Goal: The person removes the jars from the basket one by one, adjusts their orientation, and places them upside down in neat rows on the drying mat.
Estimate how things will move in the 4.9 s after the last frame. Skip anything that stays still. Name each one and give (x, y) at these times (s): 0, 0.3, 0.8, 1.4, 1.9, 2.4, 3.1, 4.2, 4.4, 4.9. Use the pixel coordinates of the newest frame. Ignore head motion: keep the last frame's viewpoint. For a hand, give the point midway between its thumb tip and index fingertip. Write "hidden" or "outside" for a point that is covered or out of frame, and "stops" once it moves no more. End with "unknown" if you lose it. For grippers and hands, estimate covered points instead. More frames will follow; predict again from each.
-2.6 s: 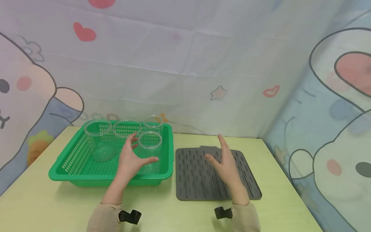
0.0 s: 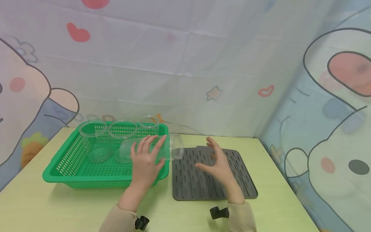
slim clear plastic jar: (152, 149) (155, 148) (163, 150) (170, 152) (178, 149) (184, 147) (187, 142) (194, 145) (198, 144) (208, 141)
left hand: (165, 145) (169, 146) (177, 148) (181, 149) (182, 149) (152, 133) (162, 136) (177, 140) (181, 139) (192, 136)
right hand: (200, 148) (196, 149) (191, 150) (192, 150) (196, 148) (202, 147) (207, 145) (213, 146) (217, 145) (226, 145)

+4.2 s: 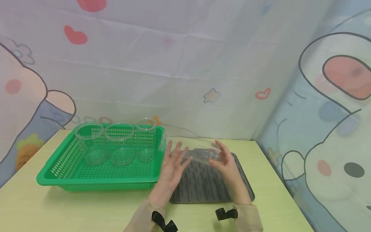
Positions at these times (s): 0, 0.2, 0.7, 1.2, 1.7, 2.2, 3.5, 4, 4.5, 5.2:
slim clear plastic jar: (191, 148) (195, 146) (205, 143) (213, 140) (224, 145) (230, 148) (232, 147) stops
left hand: (174, 142) (178, 141) (189, 138) (204, 135) (218, 137) (225, 140) (227, 138) (224, 140) (207, 143) (139, 158)
right hand: (210, 148) (213, 148) (223, 147) (232, 148) (236, 149) (242, 151) (244, 156) stops

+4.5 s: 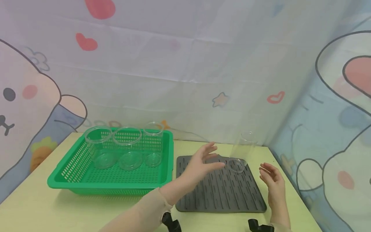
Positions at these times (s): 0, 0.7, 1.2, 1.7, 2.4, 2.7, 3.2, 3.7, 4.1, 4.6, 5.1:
wide clear plastic jar: (102, 148) (102, 148) (102, 148) (102, 148) (102, 148) (101, 147) (100, 147) (90, 139) (95, 134) (126, 143) (152, 153)
left hand: (215, 148) (146, 163) (91, 152) (86, 137) (97, 136) (101, 136) (100, 135) (92, 127) (101, 127) (141, 138) (170, 151)
right hand: (256, 163) (255, 164) (254, 165) (254, 165) (254, 166) (253, 166) (253, 166) (248, 162) (242, 159) (232, 154) (216, 154)

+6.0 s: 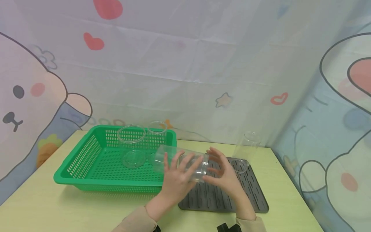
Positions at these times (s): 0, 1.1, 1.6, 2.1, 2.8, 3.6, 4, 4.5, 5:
wide clear plastic jar: (181, 163) (194, 160) (200, 152) (199, 152) (199, 151) (209, 147) (212, 148) (217, 147) (220, 150)
left hand: (198, 166) (197, 156) (172, 140) (185, 149) (185, 148) (202, 141) (206, 140) (212, 141) (216, 144)
right hand: (204, 159) (210, 157) (219, 153) (217, 153) (217, 154) (239, 161) (247, 167) (251, 172) (252, 174)

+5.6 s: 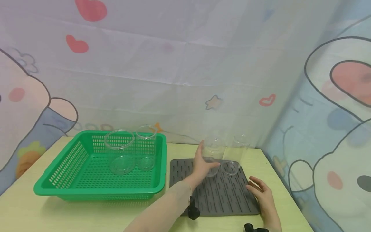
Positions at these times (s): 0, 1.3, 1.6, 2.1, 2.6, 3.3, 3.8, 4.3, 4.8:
left hand: (209, 148) (207, 148) (204, 147) (196, 147) (157, 138) (112, 133) (115, 142) (119, 142) (118, 141)

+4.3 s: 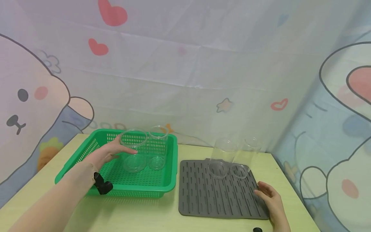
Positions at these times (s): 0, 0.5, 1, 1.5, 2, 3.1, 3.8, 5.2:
wide clear plastic jar: (134, 151) (131, 151) (124, 148) (123, 143) (136, 142) (163, 158) (174, 161) (187, 157)
left hand: (131, 141) (131, 140) (124, 135) (126, 135) (143, 142) (179, 161) (189, 169) (164, 148)
right hand: (251, 181) (251, 181) (253, 178) (254, 169) (247, 159) (197, 163) (193, 164) (203, 160)

